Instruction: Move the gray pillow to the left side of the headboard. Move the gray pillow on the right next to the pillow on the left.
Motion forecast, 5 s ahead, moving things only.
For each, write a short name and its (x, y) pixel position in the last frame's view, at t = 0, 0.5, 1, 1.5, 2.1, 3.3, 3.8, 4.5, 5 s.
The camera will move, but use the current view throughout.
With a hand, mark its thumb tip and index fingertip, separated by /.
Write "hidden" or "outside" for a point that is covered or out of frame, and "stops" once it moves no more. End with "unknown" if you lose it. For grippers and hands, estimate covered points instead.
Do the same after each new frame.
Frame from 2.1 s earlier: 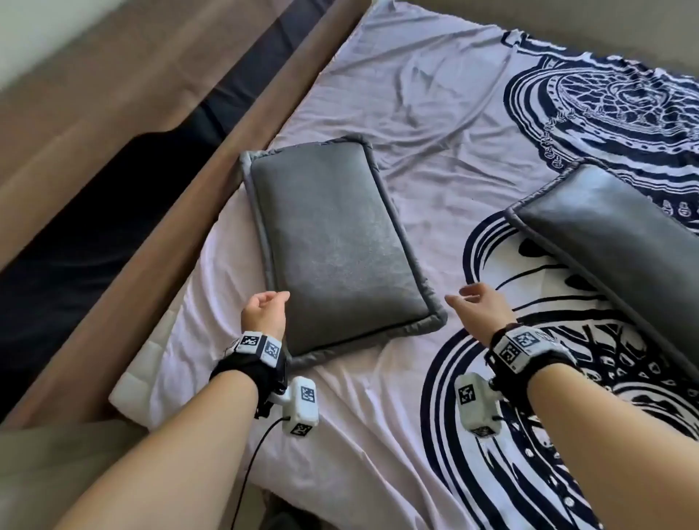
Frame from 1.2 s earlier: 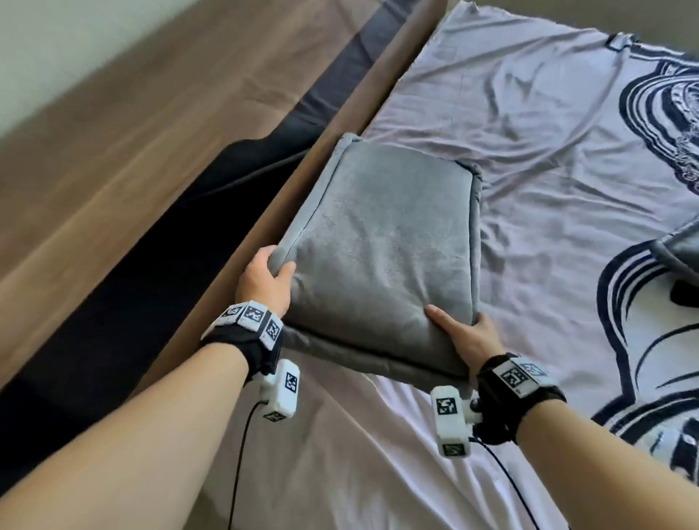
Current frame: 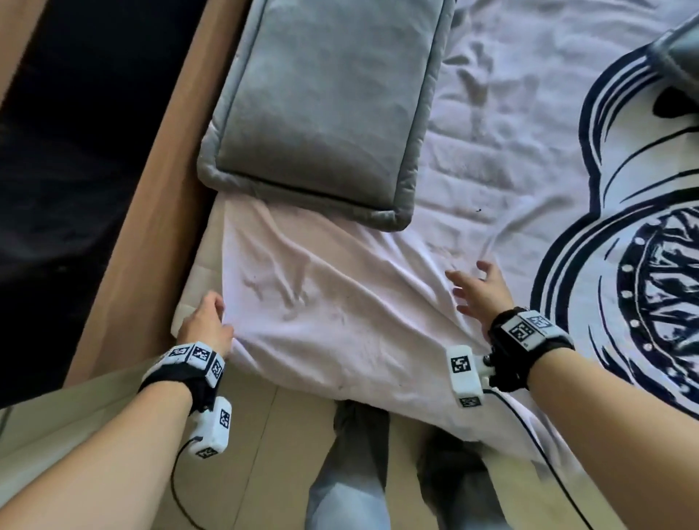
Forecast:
gray pillow: (679, 57) (679, 57) (679, 57) (679, 57) (679, 57) outside (695, 277) (593, 215) (370, 78)
left hand: (224, 329)/(221, 315) (276, 257)/(280, 264) (486, 216)/(496, 221) (680, 224)/(678, 229) outside (677, 260)/(676, 263) (581, 283)/(582, 287) (528, 152)/(482, 178) outside/(259, 20)
right hand: (447, 272)/(476, 264) (517, 291)/(514, 298) outside/(689, 310) outside outside outside outside outside/(671, 184) outside/(487, 40)

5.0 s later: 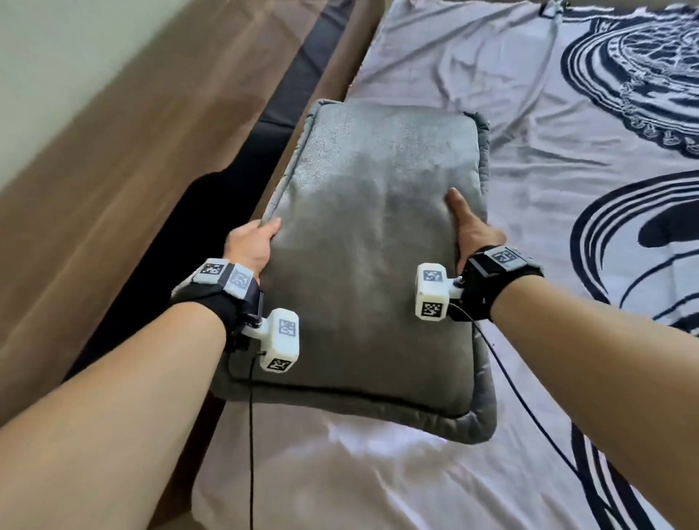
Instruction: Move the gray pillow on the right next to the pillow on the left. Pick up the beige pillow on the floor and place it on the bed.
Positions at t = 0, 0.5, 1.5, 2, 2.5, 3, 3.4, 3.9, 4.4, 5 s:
gray pillow: (369, 262) (350, 236) (314, 197) stops
left hand: (284, 216)/(287, 231) (261, 219)/(265, 215) outside outside outside outside outside outside outside unknown
right hand: (448, 183)/(460, 222) (386, 227)/(422, 210) outside unknown

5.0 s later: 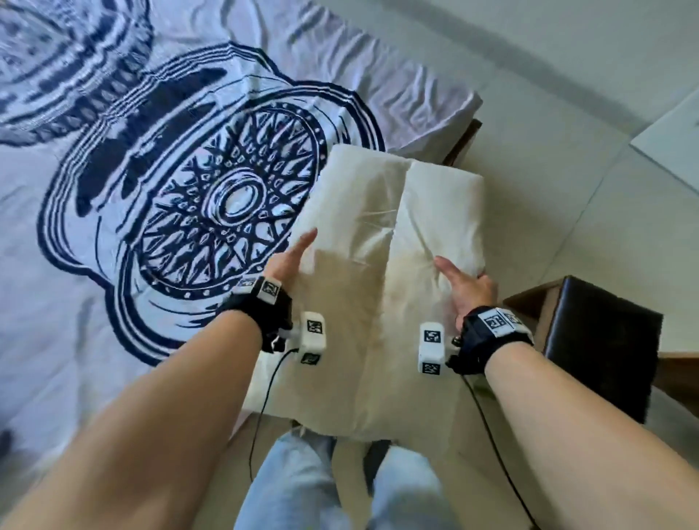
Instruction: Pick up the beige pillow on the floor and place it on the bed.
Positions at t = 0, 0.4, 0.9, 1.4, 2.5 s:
beige pillow: (377, 295) (263, 285) (70, 447) outside outside
right hand: (433, 260)/(454, 270) (260, 259)/(305, 242) outside outside outside

